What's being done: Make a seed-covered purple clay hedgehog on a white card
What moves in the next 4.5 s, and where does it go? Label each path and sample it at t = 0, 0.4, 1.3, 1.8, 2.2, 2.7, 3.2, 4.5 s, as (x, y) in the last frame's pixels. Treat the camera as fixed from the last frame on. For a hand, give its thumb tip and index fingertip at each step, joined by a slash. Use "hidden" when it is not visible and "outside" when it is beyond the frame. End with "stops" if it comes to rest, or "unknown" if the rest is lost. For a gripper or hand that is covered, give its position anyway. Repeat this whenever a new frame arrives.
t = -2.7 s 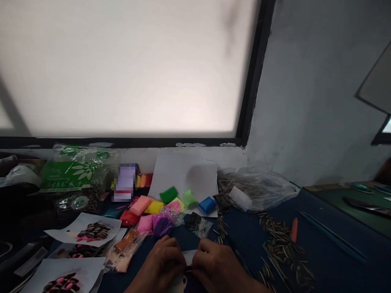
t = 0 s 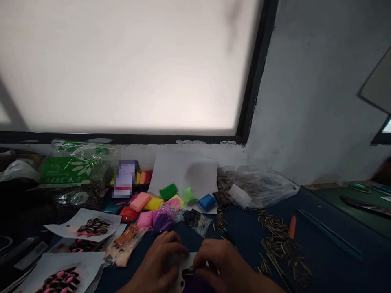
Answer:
left hand: (167, 271)/(188, 258) (167, 270)/(187, 257) (168, 269)/(187, 257) (167, 270)/(187, 258) (168, 270)/(186, 259) (169, 265)/(187, 257) (174, 260)/(188, 256) (179, 248)/(178, 262)
right hand: (198, 272)/(192, 274) (195, 273)/(192, 279) (192, 275)/(196, 283) (195, 276)/(200, 285) (195, 272)/(200, 286) (216, 242)/(211, 249) (225, 234)/(220, 237) (237, 246)/(222, 249)

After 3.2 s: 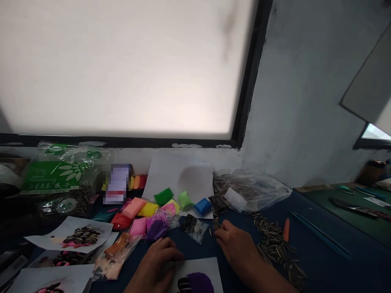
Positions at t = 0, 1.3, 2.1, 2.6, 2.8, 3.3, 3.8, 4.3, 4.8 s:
white card with purple clay hedgehog: (194, 282) (194, 281) (182, 282) stops
striped sunflower seed: hidden hidden (204, 238) (190, 280) (190, 279) (188, 285) (187, 289) (184, 287) (185, 285)
left hand: (169, 268)/(184, 263) (175, 255)/(173, 270) (170, 253)/(180, 253) (170, 255)/(178, 264) (172, 254)/(179, 263) (173, 254)/(179, 265) (170, 259)/(180, 262) (164, 273)/(180, 262) (175, 289)/(182, 261)
right hand: (222, 238)/(216, 242) (234, 251)/(218, 254) (217, 247)/(205, 245) outside/(190, 285) (194, 285)/(188, 282) (190, 285)/(192, 290) (192, 282)/outside (194, 278)/outside (196, 278)/outside

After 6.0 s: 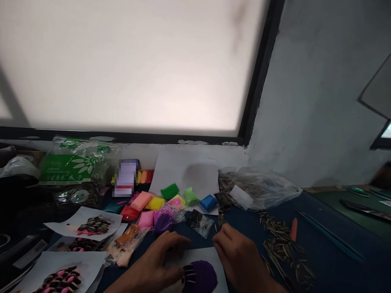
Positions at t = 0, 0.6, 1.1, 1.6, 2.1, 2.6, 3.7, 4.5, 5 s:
striped sunflower seed: hidden (223, 236) (197, 275) (192, 286) (189, 287) stops
left hand: (173, 275)/(188, 245) (163, 277)/(187, 246) (163, 277)/(187, 247) (166, 280)/(189, 248) (179, 286)/(191, 248) (184, 286)/(191, 246) (179, 279)/(189, 237) (175, 264)/(189, 236) (174, 265)/(189, 236)
right hand: (219, 241)/(215, 251) (233, 240)/(223, 243) (203, 271)/(197, 276) (196, 279)/(197, 289) (193, 278)/(197, 287) (193, 281)/(196, 287) (201, 274)/(201, 284) (193, 273)/(193, 281) (186, 267)/(191, 280)

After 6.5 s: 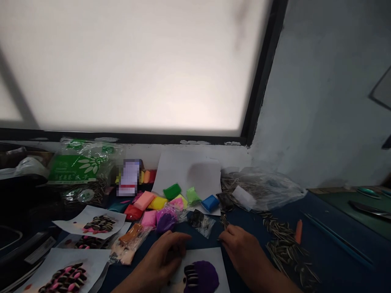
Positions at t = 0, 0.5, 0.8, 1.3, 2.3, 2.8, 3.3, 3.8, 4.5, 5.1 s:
striped sunflower seed: (220, 239) (202, 279) (194, 292) (189, 292) (188, 292) (190, 292) (191, 287) hidden hidden hidden
striped sunflower seed: hidden hidden hidden hidden hidden hidden hidden (223, 226) (199, 249) (202, 243)
left hand: (175, 260)/(190, 241) (172, 255)/(186, 244) (162, 286)/(181, 260) (169, 284)/(181, 261) (176, 289)/(183, 262) (173, 288)/(182, 261) (176, 250)/(184, 251) (184, 251)/(188, 257) stops
right hand: (229, 239)/(219, 243) (208, 273)/(203, 283) (199, 283)/outside (196, 285)/outside (196, 282)/outside (202, 278)/(202, 291) (232, 230)/(225, 236) (230, 230)/(223, 231) (206, 251)/(198, 254) (208, 244)/(202, 246)

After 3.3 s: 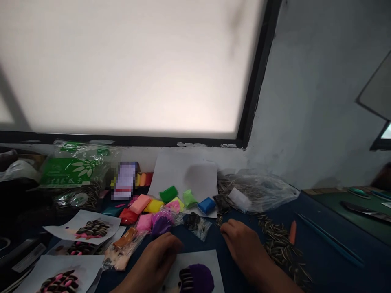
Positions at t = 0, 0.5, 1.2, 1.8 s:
striped sunflower seed: hidden (219, 228) (194, 252) (198, 246)
left hand: (172, 254)/(180, 254) (179, 254)/(184, 260) stops
right hand: (228, 232)/(221, 238) (226, 232)/(219, 233) (202, 254)/(193, 257) (204, 247)/(198, 249)

